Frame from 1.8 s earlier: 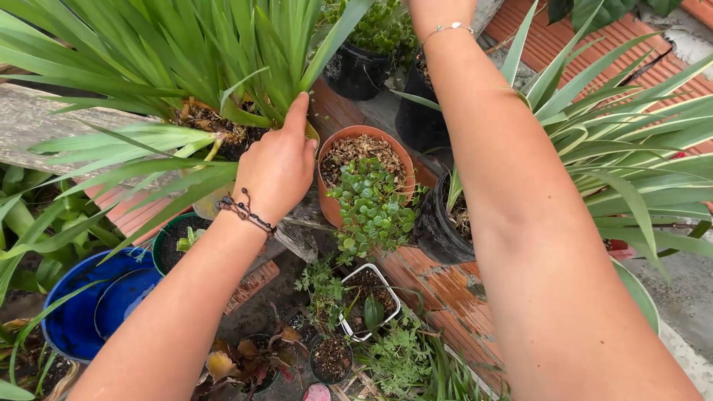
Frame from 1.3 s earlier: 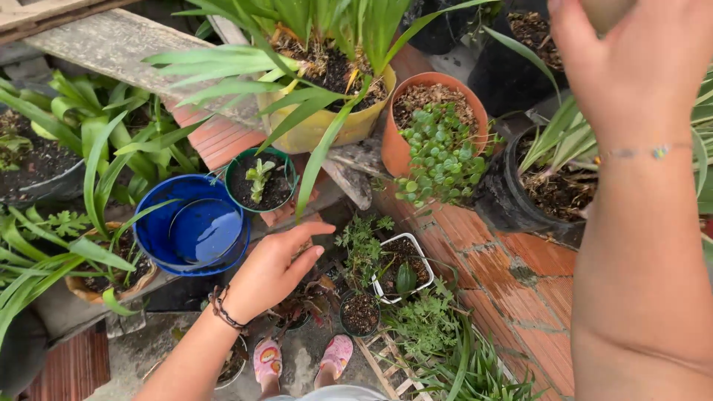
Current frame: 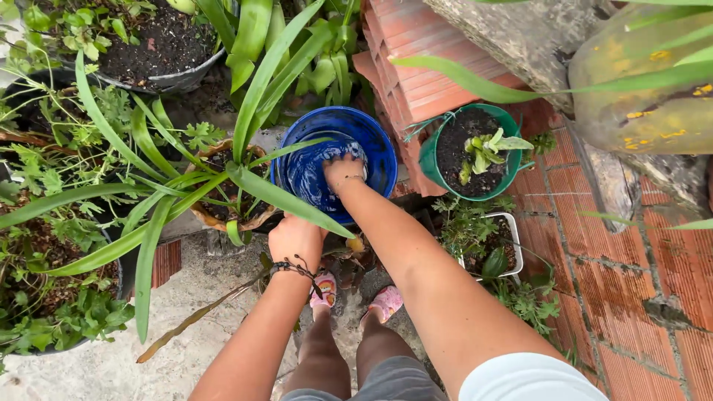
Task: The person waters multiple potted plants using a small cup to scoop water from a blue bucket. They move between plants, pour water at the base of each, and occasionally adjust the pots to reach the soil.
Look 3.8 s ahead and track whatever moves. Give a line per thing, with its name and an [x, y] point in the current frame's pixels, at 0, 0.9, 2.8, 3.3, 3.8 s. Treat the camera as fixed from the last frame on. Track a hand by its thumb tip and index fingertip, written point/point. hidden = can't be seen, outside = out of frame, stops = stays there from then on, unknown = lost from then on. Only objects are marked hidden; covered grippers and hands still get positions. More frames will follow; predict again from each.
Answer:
small white cup: hidden [335, 181] hidden hidden outside
blue plastic bucket: [333, 165] [346, 170] [350, 160] stops
left hand: [326, 227]/[299, 211] [342, 222]/[292, 190] outside outside outside
right hand: [333, 174]/[327, 165] [341, 205]/[335, 164] unknown

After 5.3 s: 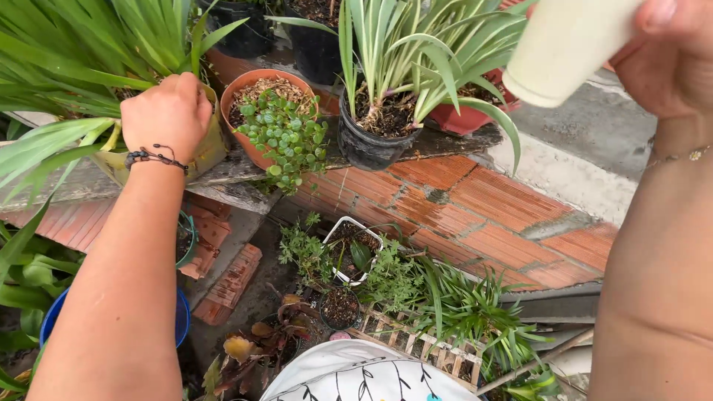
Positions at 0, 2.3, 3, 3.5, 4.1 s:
small white cup: [568, 48] hidden [383, 199] [288, 283] [114, 344]
left hand: [199, 94]/[187, 99] [276, 92]/[276, 87] [214, 228]/[214, 216] [159, 383]/[163, 379] [135, 387]/[120, 385]

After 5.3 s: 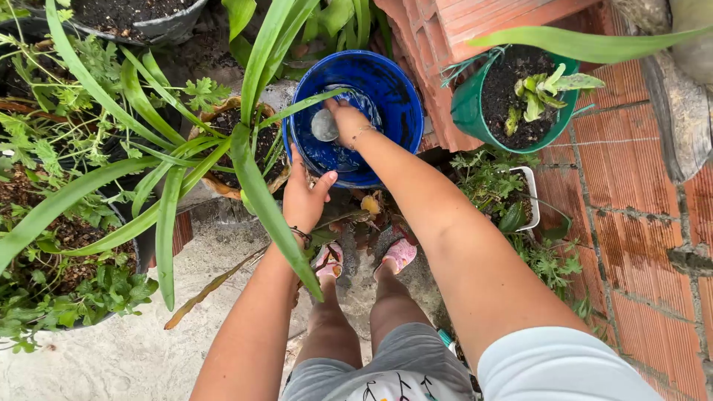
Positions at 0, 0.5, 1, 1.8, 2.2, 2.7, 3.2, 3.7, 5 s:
small white cup: [325, 125] [442, 163] [575, 341] outside outside outside outside outside outside
blue plastic bucket: [352, 119] [341, 95] [310, 83] stops
left hand: [336, 175]/[291, 143] [341, 160]/[314, 128] [412, 230]/[408, 240] outside/[695, 337] outside outside outside outside [489, 377]/[494, 377]
right hand: [337, 133]/[328, 105] [435, 199]/[451, 140] [553, 358]/[593, 332] outside outside outside outside outside outside

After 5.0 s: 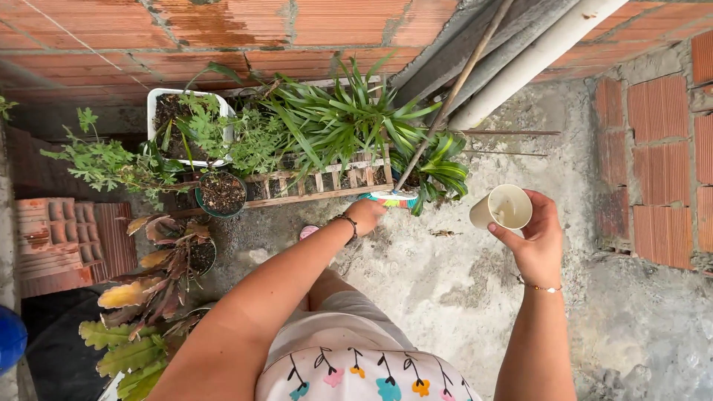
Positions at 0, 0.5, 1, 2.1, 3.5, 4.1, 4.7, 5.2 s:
small white cup: [501, 208] [442, 182] [389, 144] [389, 138] [284, 130] [302, 117] [296, 185] [144, 267]
left hand: [379, 220]/[385, 211] [286, 208]/[295, 212] [311, 192]/[310, 183] [359, 153]/[359, 149] [284, 134]/[283, 134] [237, 141]/[239, 137] [141, 311]/[134, 302] outside
right hand: [490, 226]/[520, 194] [432, 201]/[450, 171] [382, 154]/[393, 127] [387, 153]/[390, 120] [293, 141]/[266, 117] [309, 136]/[293, 98] [306, 197]/[285, 163] [174, 273]/[117, 255]

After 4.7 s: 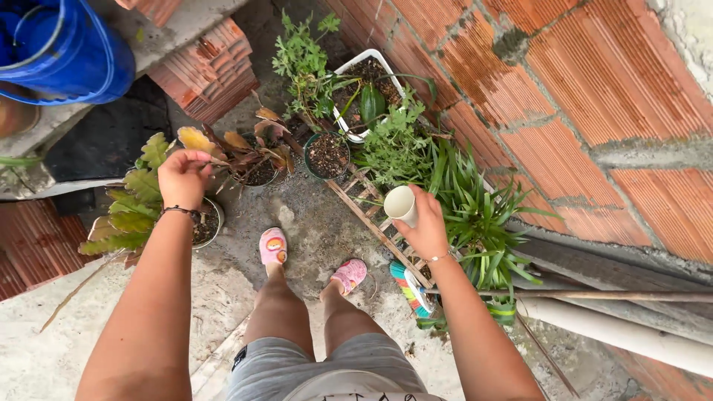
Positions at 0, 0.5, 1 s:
small white cup: [401, 206] [256, 145] [10, 57]
blue plastic bucket: [61, 47] [61, 47] [90, 63]
left hand: [198, 166]/[204, 155] [8, 120]/[10, 100] [3, 69]/outside
right hand: [395, 221]/[412, 184] [266, 171]/[254, 119] [45, 75]/outside

